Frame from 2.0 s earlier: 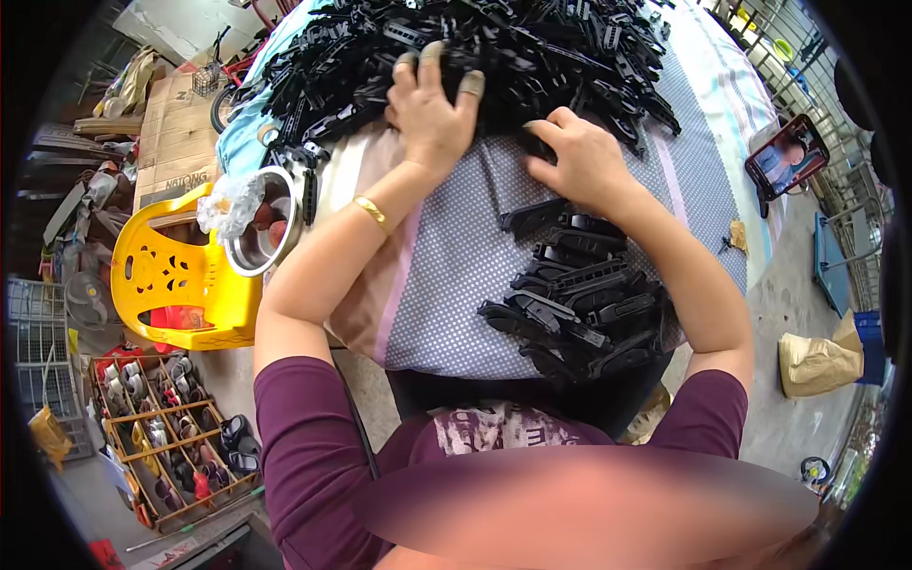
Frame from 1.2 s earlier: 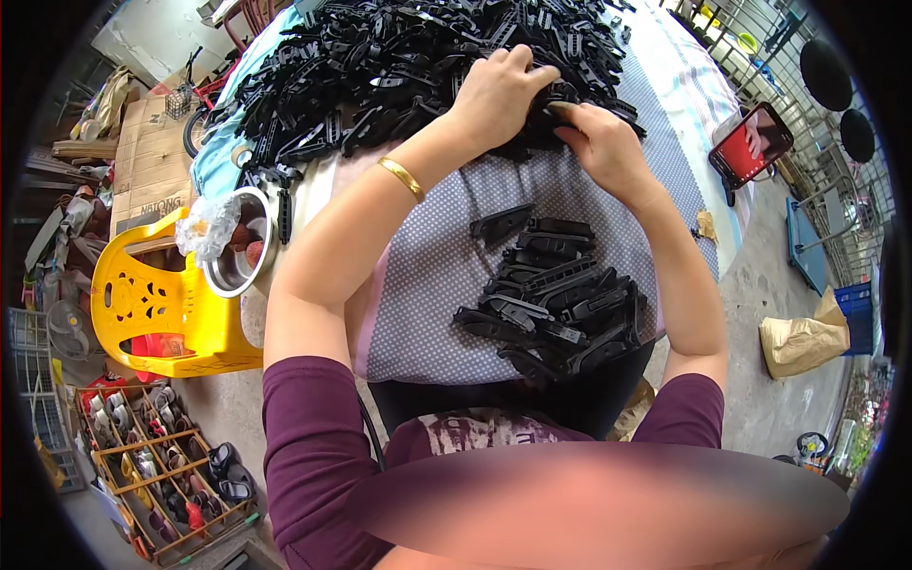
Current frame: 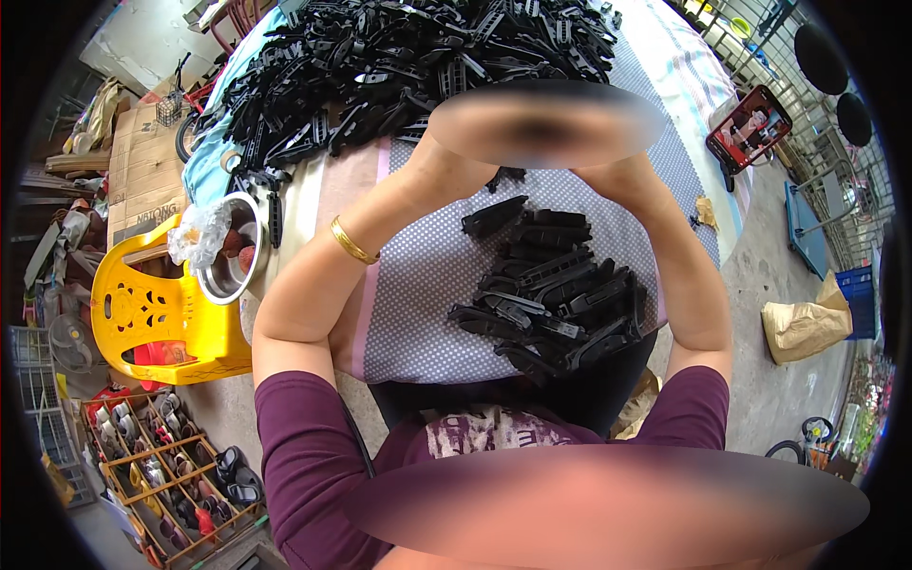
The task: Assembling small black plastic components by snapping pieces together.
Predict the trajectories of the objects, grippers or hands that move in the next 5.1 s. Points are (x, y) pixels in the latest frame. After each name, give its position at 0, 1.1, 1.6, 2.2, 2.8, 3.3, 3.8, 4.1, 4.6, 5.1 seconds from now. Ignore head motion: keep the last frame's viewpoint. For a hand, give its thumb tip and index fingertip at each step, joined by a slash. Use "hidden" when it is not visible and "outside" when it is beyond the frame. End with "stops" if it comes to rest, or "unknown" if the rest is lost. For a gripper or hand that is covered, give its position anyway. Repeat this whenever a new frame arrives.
black plastic clip: (539, 138) (549, 233) (549, 233) hidden hidden hidden hidden hidden hidden hidden
black plastic clip: hidden (521, 113) (516, 119) (522, 112) (535, 129) (507, 238) stops
black plastic clip: hidden hidden hidden hidden hidden hidden (492, 121) (527, 121) (533, 123) (526, 172)
left hand: (525, 144)/(540, 103) (505, 101)/(511, 116) (505, 97)/(505, 113) (527, 128)/(522, 98) (517, 134)/(529, 97) (457, 151)/(482, 133) (480, 133)/(493, 110) (508, 119)/(514, 101) (526, 136)/(528, 109) (508, 133)/(515, 99)
right hand: (534, 148)/(541, 125) (537, 136)/(544, 91) (544, 114)/(535, 108) (541, 120)/(543, 110) (546, 148)/(543, 114) (526, 233)/(523, 220) (527, 162)/(519, 141) (551, 111)/(535, 106) (543, 129)/(541, 100) (540, 192)/(534, 172)

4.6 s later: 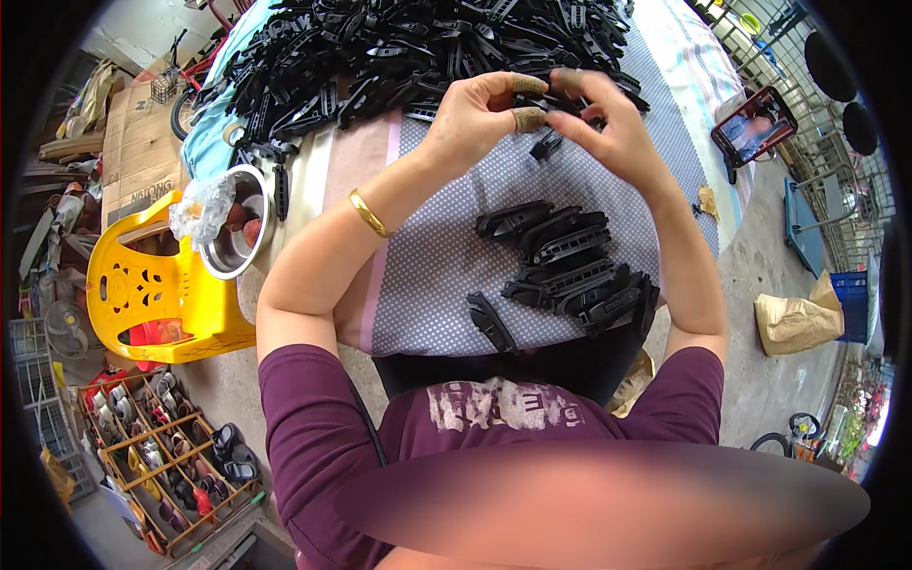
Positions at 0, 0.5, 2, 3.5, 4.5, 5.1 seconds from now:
black plastic clip: (547, 104) (538, 151) (533, 187) (533, 187) (533, 187) hidden
black plastic clip: hidden hidden (549, 116) (538, 173) stops
black plastic clip: hidden hidden hidden (537, 108) (535, 110) (542, 188)
left hand: (539, 116)/(541, 90) (522, 112)/(529, 80) (529, 127)/(545, 91) (535, 80)/(545, 101) (545, 134)/(557, 99) (516, 101)/(535, 72)
right hand: (555, 110)/(554, 82) (550, 171)/(544, 152) (553, 136)/(552, 108) (569, 113)/(557, 95) (561, 130)/(555, 97) (576, 119)/(585, 106)

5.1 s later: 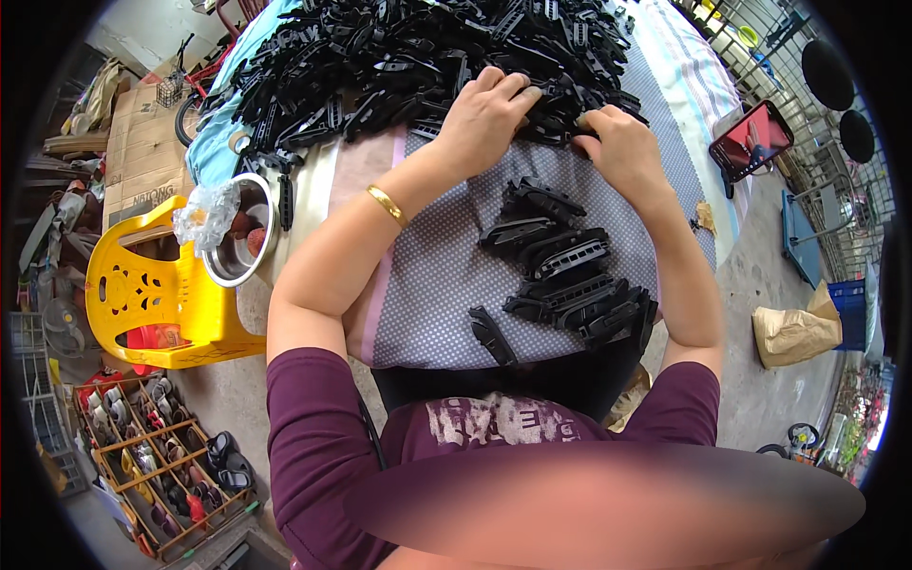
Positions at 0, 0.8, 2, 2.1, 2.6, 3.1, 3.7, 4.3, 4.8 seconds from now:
black plastic clip: hidden (541, 104) (562, 120) (562, 119) (544, 178) stops
black plastic clip: hidden hidden hidden hidden hidden (540, 119) (513, 92) (536, 118) (549, 125)
left hand: (519, 119)/(538, 90) (536, 123)/(529, 82) (546, 130)/(552, 101) (547, 129)/(553, 101) (532, 129)/(541, 103) (524, 121)/(529, 101) (497, 102)/(494, 83) (537, 128)/(540, 123) (537, 136)/(540, 116)
right hand: (577, 137)/(586, 124) (568, 125)/(564, 98) (557, 143)/(558, 110) (559, 139)/(558, 109) (554, 133)/(561, 113) (560, 156)/(560, 140) (554, 146)/(546, 119) (551, 137)/(547, 111) (549, 148)/(551, 118)

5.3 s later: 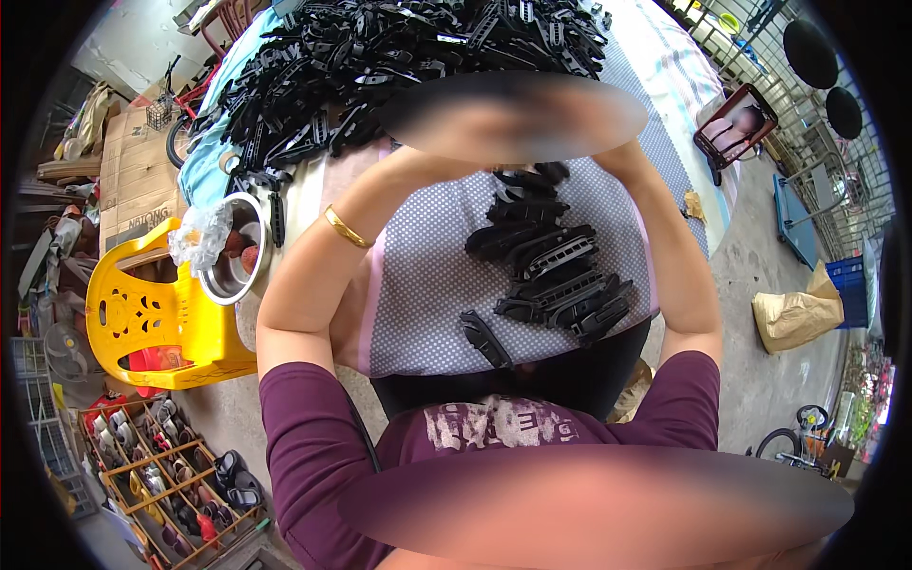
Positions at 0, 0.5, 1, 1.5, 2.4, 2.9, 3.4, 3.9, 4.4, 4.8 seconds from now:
black plastic clip: (546, 173) (560, 219) stops
black plastic clip: hidden hidden (520, 119) (526, 121) (525, 120) (537, 188) stops
black plastic clip: hidden hidden hidden hidden hidden hidden (459, 72) (477, 86) (510, 125) (518, 118)
left hand: (529, 168)/(532, 150) (517, 132)/(514, 124) (492, 117)/(502, 105) (506, 104)/(524, 123) (519, 134)/(528, 98) (517, 128)/(509, 125) (459, 78)/(470, 79) (469, 92)/(478, 87) (492, 91)/(505, 118) (511, 129)/(512, 119)
right hand: (552, 114)/(542, 95) (530, 137)/(529, 119) (544, 139)/(539, 114) (537, 125)/(533, 90) (538, 138)/(531, 108) (539, 122)/(538, 95) (492, 145)/(498, 114) (525, 139)/(515, 105) (512, 138)/(512, 112) (517, 138)/(515, 97)

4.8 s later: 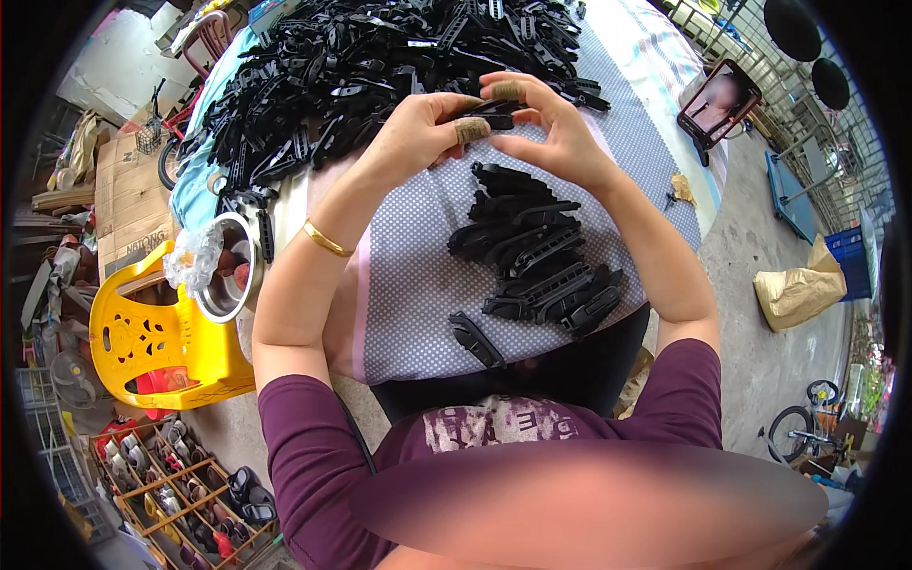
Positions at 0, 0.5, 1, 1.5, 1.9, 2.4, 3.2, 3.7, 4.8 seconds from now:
black plastic clip: (492, 115) (492, 124) (549, 216) stops
black plastic clip: hidden hidden hidden hidden (467, 105) (484, 111) (490, 118) (486, 165) (499, 164)
left hand: (486, 127)/(488, 116) (492, 141)/(489, 108) (475, 146)/(486, 129) (433, 128)/(453, 116) (470, 117)/(471, 100) (468, 123)/(466, 101) (491, 128)/(494, 92) (443, 125)/(472, 100) (479, 124)/(480, 98)
right hand: (493, 135)/(487, 94) (509, 138)/(502, 112) (470, 151)/(466, 130) (507, 118)/(506, 97) (499, 119)/(513, 103) (504, 127)/(497, 104) (501, 140)/(495, 108) (507, 171)/(530, 168) (505, 128)/(505, 109)

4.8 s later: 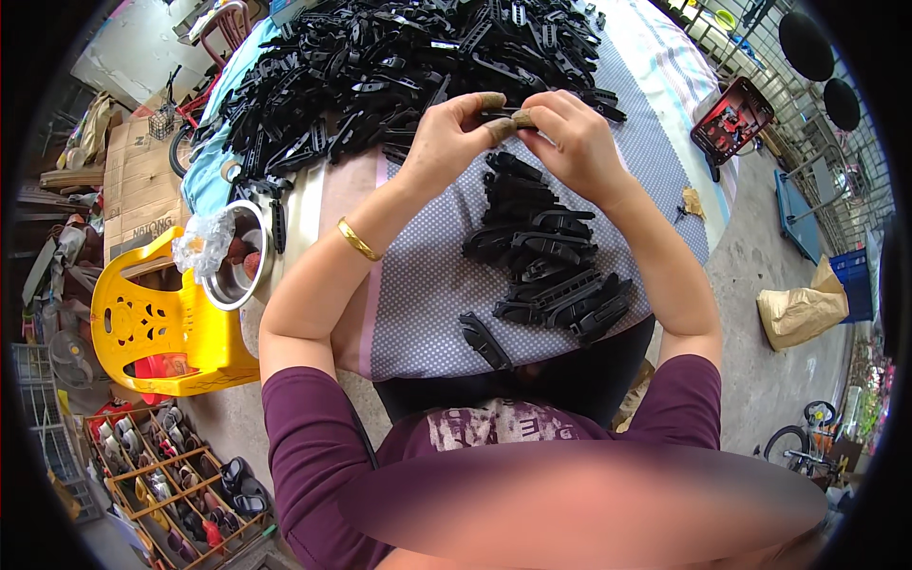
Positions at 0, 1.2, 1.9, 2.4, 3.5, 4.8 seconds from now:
black plastic clip: (503, 115) (539, 196) (539, 196) (539, 196) hidden hidden
black plastic clip: hidden hidden (452, 97) (500, 113) (522, 190) (504, 182)
left hand: (497, 129)/(499, 103) (477, 131)/(493, 115) (473, 98)/(464, 92) (497, 118)/(499, 105) (520, 211)/(534, 179) (441, 143)/(444, 122)
right hand: (523, 134)/(523, 115) (538, 91)/(537, 71) (531, 107)/(529, 101) (514, 115)/(515, 103) (515, 135)/(518, 122) (462, 113)/(445, 117)

